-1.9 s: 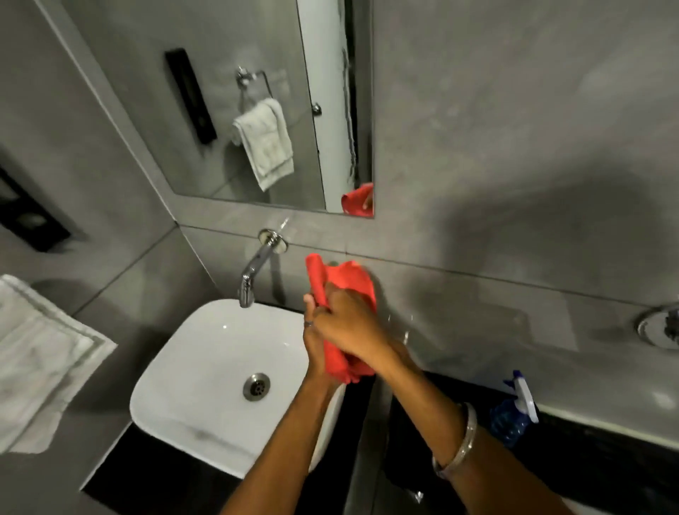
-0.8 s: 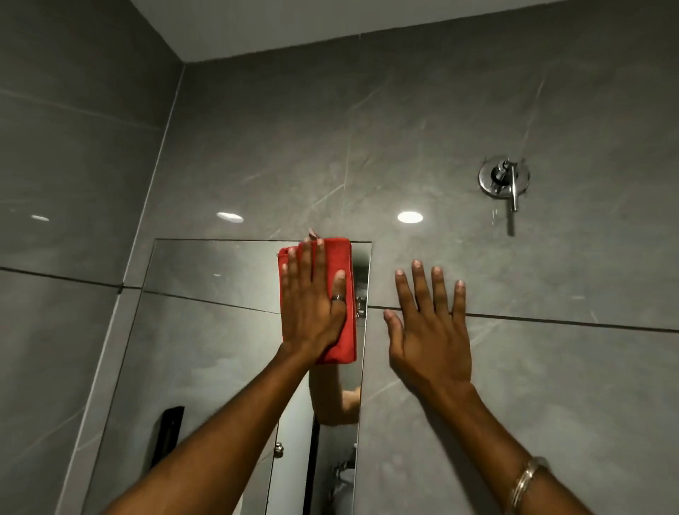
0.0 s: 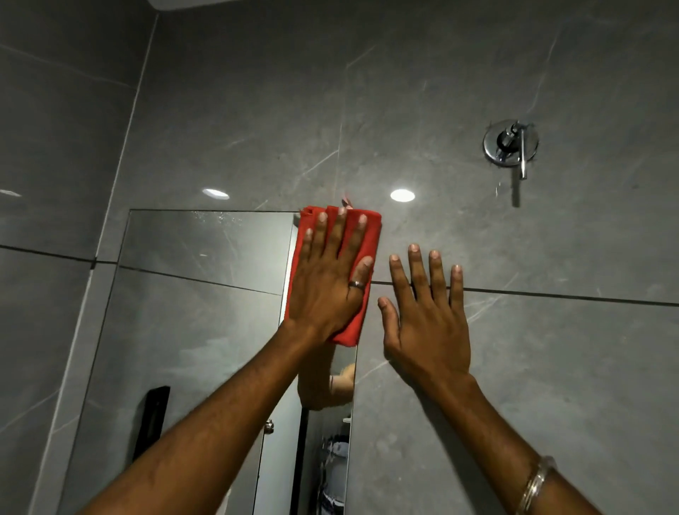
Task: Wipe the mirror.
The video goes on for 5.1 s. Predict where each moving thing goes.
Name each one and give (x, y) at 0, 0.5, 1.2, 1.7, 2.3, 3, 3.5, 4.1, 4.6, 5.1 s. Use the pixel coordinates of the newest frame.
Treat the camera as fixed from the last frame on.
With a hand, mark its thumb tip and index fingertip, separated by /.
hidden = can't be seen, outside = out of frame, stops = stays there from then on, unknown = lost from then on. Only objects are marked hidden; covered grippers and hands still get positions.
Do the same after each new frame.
red cloth: (334, 275) (325, 272) (334, 295) (335, 282) (313, 490) outside (325, 295) (279, 258) (210, 256) (168, 255)
left hand: (367, 261)/(352, 219) (356, 255)/(331, 217) (367, 277)/(345, 236) (369, 270)/(346, 230) (352, 475)/(327, 424) outside (357, 276)/(336, 232) (306, 236)/(290, 197) (224, 232)/(204, 196) (178, 229)/(158, 196)
right hand: (386, 299)/(404, 254) (387, 304)/(404, 260) (380, 340)/(399, 293) (384, 325)/(401, 282) (367, 472)/(379, 421) outside/(372, 467) (375, 244)/(372, 208) (288, 194)/(279, 175) (229, 191)/(225, 165) (212, 196)/(205, 161)

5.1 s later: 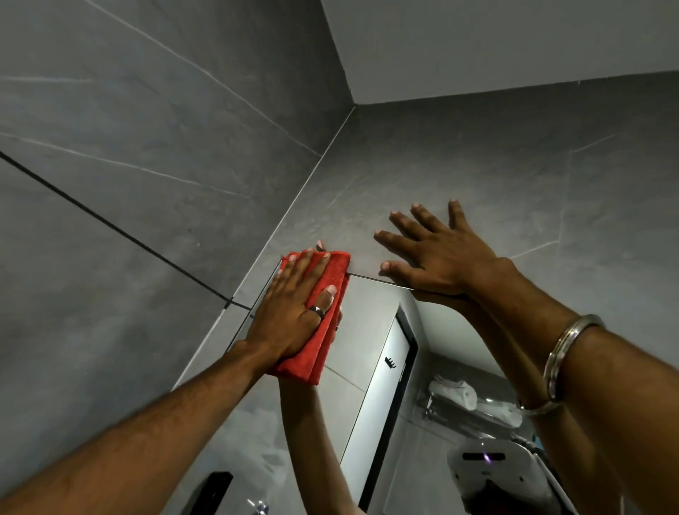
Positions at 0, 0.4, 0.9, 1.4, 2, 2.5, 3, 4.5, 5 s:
red cloth: (308, 315) (288, 311) (235, 425) outside outside outside (522, 402) outside hidden
left hand: (329, 290)/(319, 249) (310, 289)/(302, 251) (255, 409)/(250, 354) outside outside outside (573, 396)/(563, 317) outside/(635, 425) unknown
right hand: (385, 262)/(375, 225) (376, 255)/(373, 219) (285, 370)/(292, 317) outside outside outside (600, 372)/(595, 299) outside unknown

